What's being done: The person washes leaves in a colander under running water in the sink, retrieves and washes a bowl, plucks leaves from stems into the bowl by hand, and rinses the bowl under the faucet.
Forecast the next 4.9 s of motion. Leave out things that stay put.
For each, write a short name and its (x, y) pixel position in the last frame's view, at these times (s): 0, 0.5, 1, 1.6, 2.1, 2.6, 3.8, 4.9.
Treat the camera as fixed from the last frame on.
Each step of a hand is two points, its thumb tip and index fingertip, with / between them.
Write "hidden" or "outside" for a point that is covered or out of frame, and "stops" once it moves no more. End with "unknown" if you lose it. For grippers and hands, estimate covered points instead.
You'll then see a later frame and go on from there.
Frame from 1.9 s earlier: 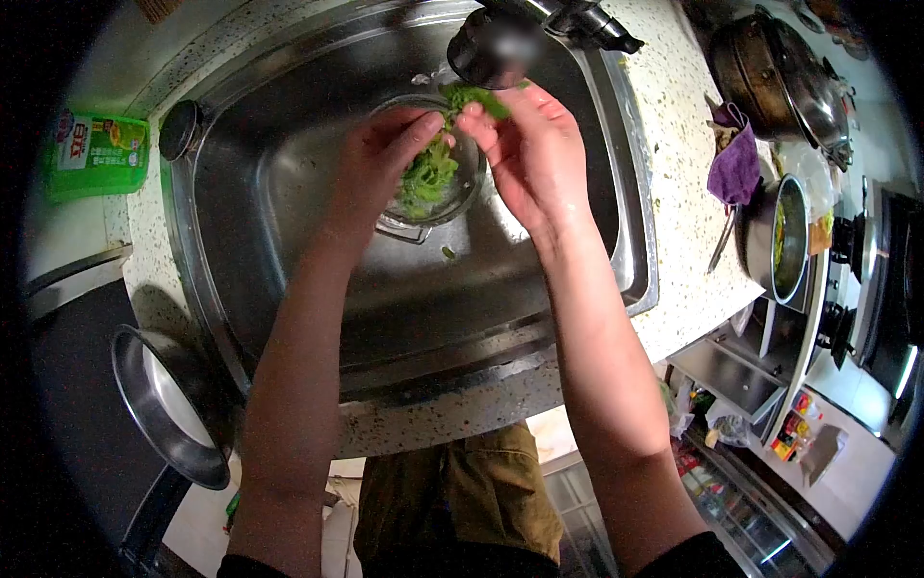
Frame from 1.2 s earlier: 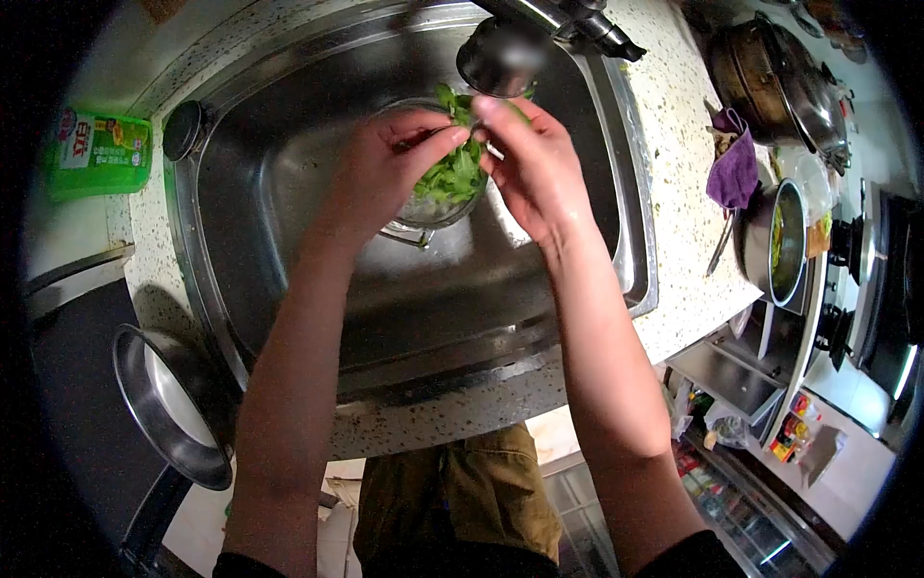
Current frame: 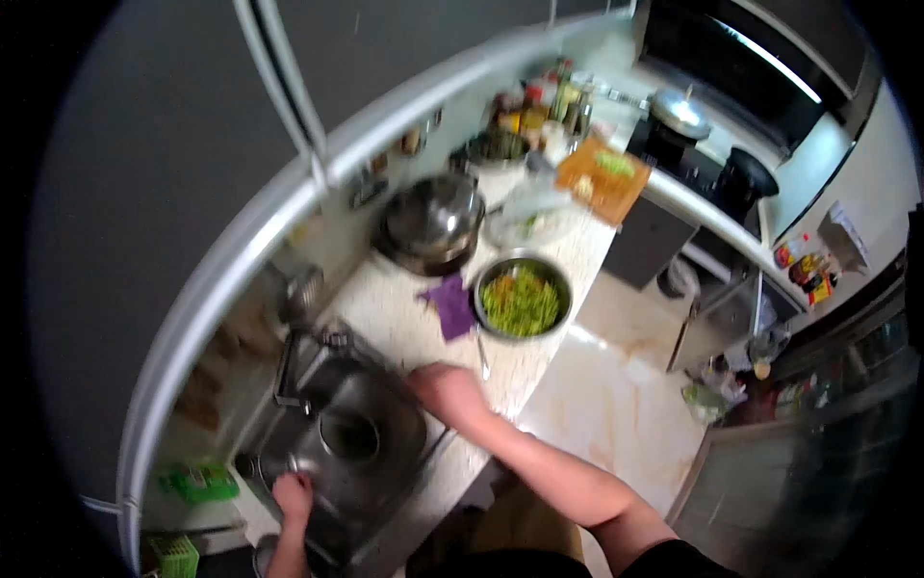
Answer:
white ceramic bowl: hidden hidden outside (611, 288) (323, 445) (333, 418) stops
gray cabinet door: (419, 51) outside outside (617, 4) (232, 222) (497, 54) hidden hidden
left hand: (306, 475)/(301, 482) (365, 407)/(353, 413) outside (611, 491)/(593, 488) (349, 474)/(339, 467) (346, 456)/(341, 451) (335, 449)/(339, 446) (331, 445)/(333, 442)
right hand: (424, 383)/(424, 382) (461, 125)/(462, 95) (681, 142)/(661, 135) (633, 166)/(630, 132) (412, 165)/(402, 100) (347, 418)/(359, 412) (340, 402)/(352, 393) (350, 349)/(350, 348)

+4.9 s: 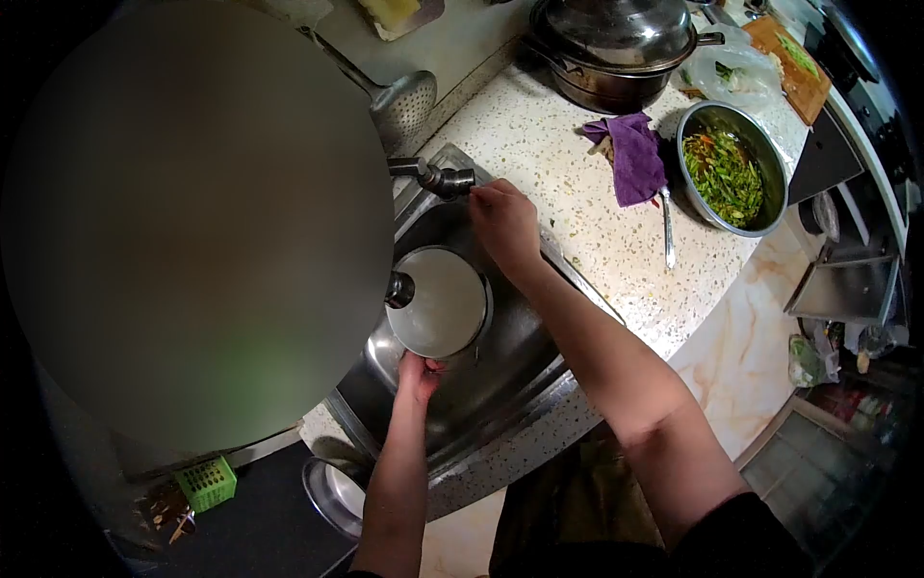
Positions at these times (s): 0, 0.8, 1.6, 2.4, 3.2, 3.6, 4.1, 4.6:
round metal mesh strainer: hidden hidden (461, 372) (587, 317) (590, 228) (535, 163) (549, 157) (556, 200)
white ceramic bowl: (436, 302) (443, 320) (648, 305) (681, 286) (663, 289) stops
bunch of green leaves: hidden hidden (477, 374) (603, 328) (636, 242) (689, 277) (649, 277) (656, 289)
left hand: (424, 337)/(427, 333) (431, 350)/(440, 345) (438, 404)/(445, 389) (554, 389)/(552, 353) (575, 306)/(554, 266) (527, 215)/(515, 201) (522, 204)/(520, 211) (633, 277)/(634, 253)
right hand: (476, 199)/(476, 198) (485, 315)/(495, 305) (703, 326)/(703, 327) (708, 313)/(712, 310) (644, 231)/(630, 202) (697, 292)/(695, 243) (672, 304)/(663, 293) (673, 288)/(666, 272)

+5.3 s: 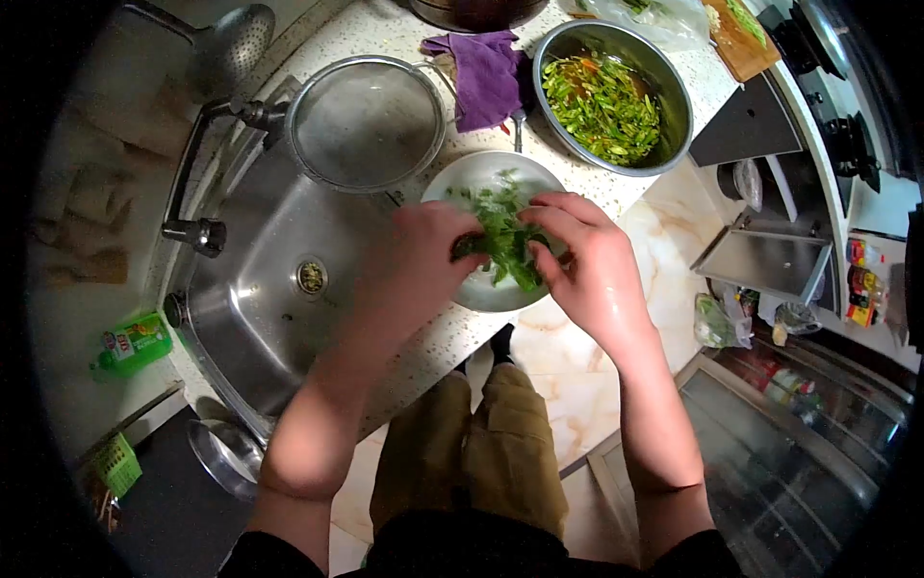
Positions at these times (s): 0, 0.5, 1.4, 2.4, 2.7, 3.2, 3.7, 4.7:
bunch of green leaves: (502, 231) (494, 242) (464, 214) (472, 227) (470, 227) (467, 234) (429, 210) (429, 210)
left hand: (474, 251)/(474, 235) (472, 251)/(465, 195) (472, 258)/(478, 244) (435, 219)/(442, 201) (378, 233)/(381, 217) (402, 263)/(405, 247) (449, 249)/(463, 220) (253, 526)/(256, 548)
right hand: (545, 252)/(534, 212) (535, 236)/(522, 218) (482, 267)/(486, 219) (522, 234)/(523, 224) (516, 232)/(517, 232) (517, 221)/(512, 219) (549, 227)/(535, 202) (532, 530)/(537, 510)

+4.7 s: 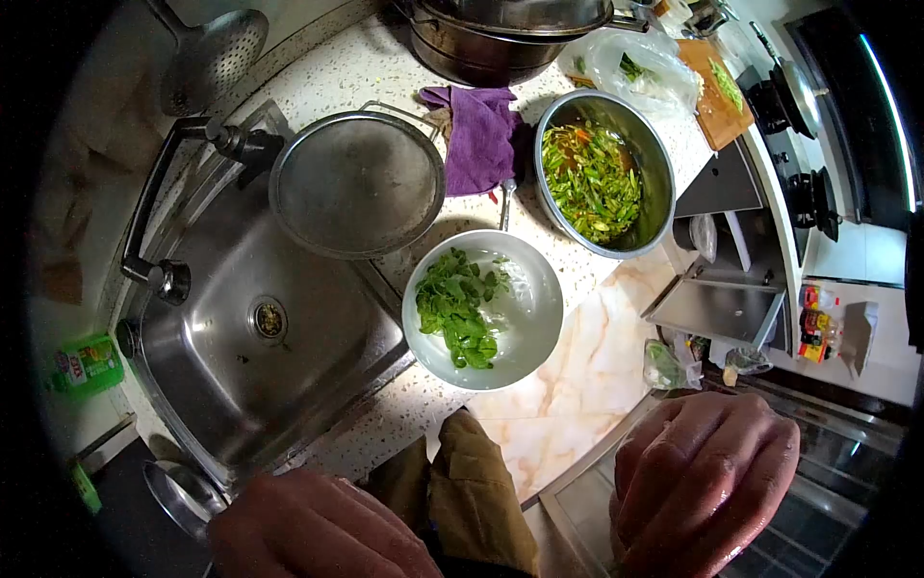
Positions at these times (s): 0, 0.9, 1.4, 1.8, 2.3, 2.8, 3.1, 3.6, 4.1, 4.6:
large-leaved mint sprig: hidden hidden hidden hidden hidden (495, 334) (522, 327) (534, 336) outside outside
small mint sprig: hidden hidden hidden (518, 308) (357, 158) stops
left hand: outside (343, 332)/(333, 293) (329, 350)/(325, 321) (307, 362)/(301, 336) (313, 366)/(310, 343) (466, 349)/(473, 308) (483, 363)/(462, 319) (465, 380)/(442, 348) outside outside
right hand: outside (510, 316)/(513, 316) (513, 327)/(509, 320) (552, 304)/(541, 295) (453, 290)/(464, 284) (546, 312)/(525, 299) (614, 320)/(597, 293) (624, 371)/(616, 334) (749, 571)/outside outside

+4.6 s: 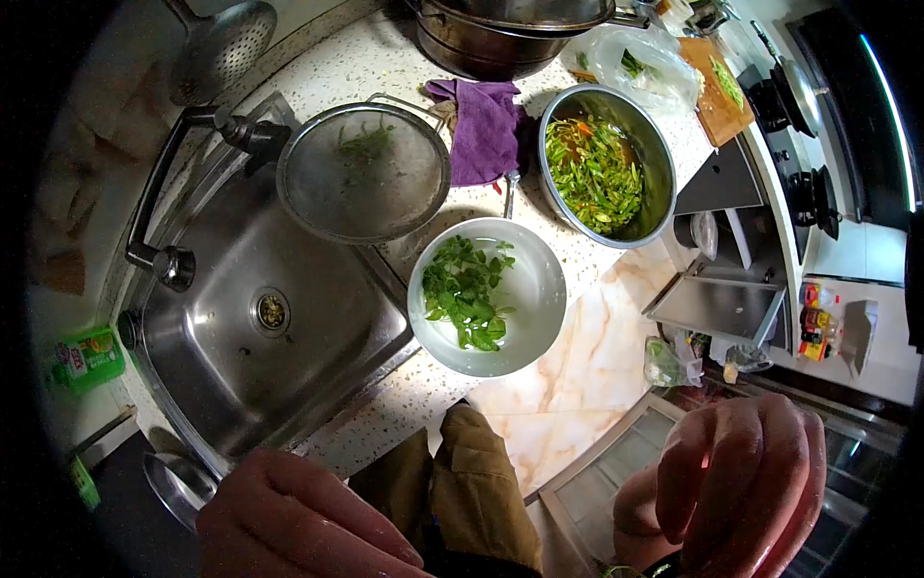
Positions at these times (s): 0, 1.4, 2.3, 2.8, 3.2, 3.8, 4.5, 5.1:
large-leaved mint sprig: (628, 571) (571, 481) (523, 308) (510, 267) (470, 294) hidden hidden (95, 417)
left hand: outside (380, 454)/(390, 374) (239, 389)/(285, 353) (253, 388)/(291, 359) (258, 407)/(293, 375) unknown
right hand: outside (702, 429)/(670, 420) outside (524, 303)/(522, 292) (508, 303)/(510, 308) unknown

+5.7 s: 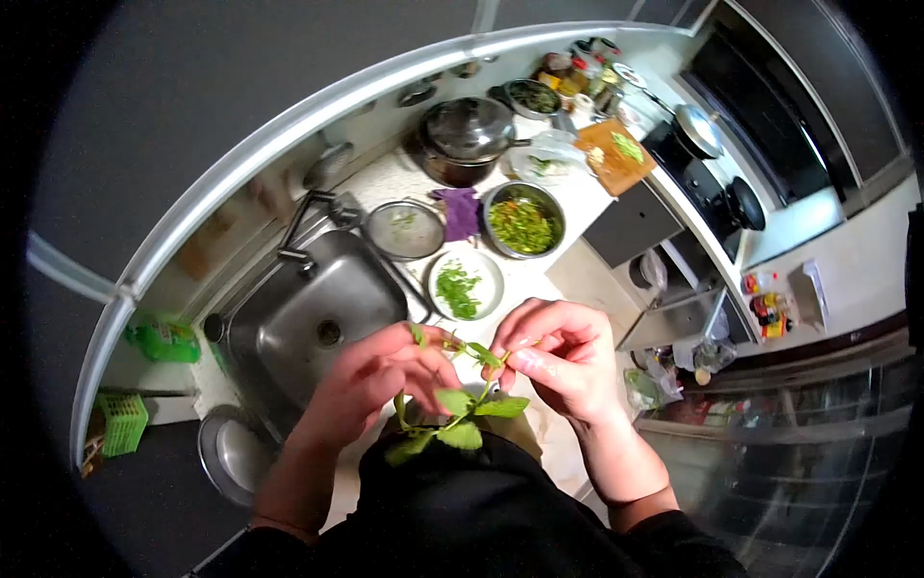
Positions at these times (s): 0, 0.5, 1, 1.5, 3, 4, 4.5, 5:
large-leaved mint sprig: (459, 400) (717, 355) hidden hidden (764, 318) (632, 338) (691, 305) (760, 316)
small mint sprig: (403, 221) (403, 221) (403, 221) (403, 221) (403, 221) (434, 199) (456, 183) (721, 278)
left hand: (405, 368)/(445, 341) (622, 334)/(627, 321) (570, 313)/(580, 300) (557, 305)/(550, 298) (717, 346)/(725, 314) (404, 217)/(401, 218) (454, 188)/(451, 183) (718, 271)/(728, 249)
right hand: (514, 354)/(513, 346) (749, 328)/(750, 316) (873, 406)/(866, 407) (873, 411)/(862, 417) (790, 307)/(792, 299) (665, 326)/(670, 325) (722, 300)/(728, 295) (794, 301)/(796, 299)

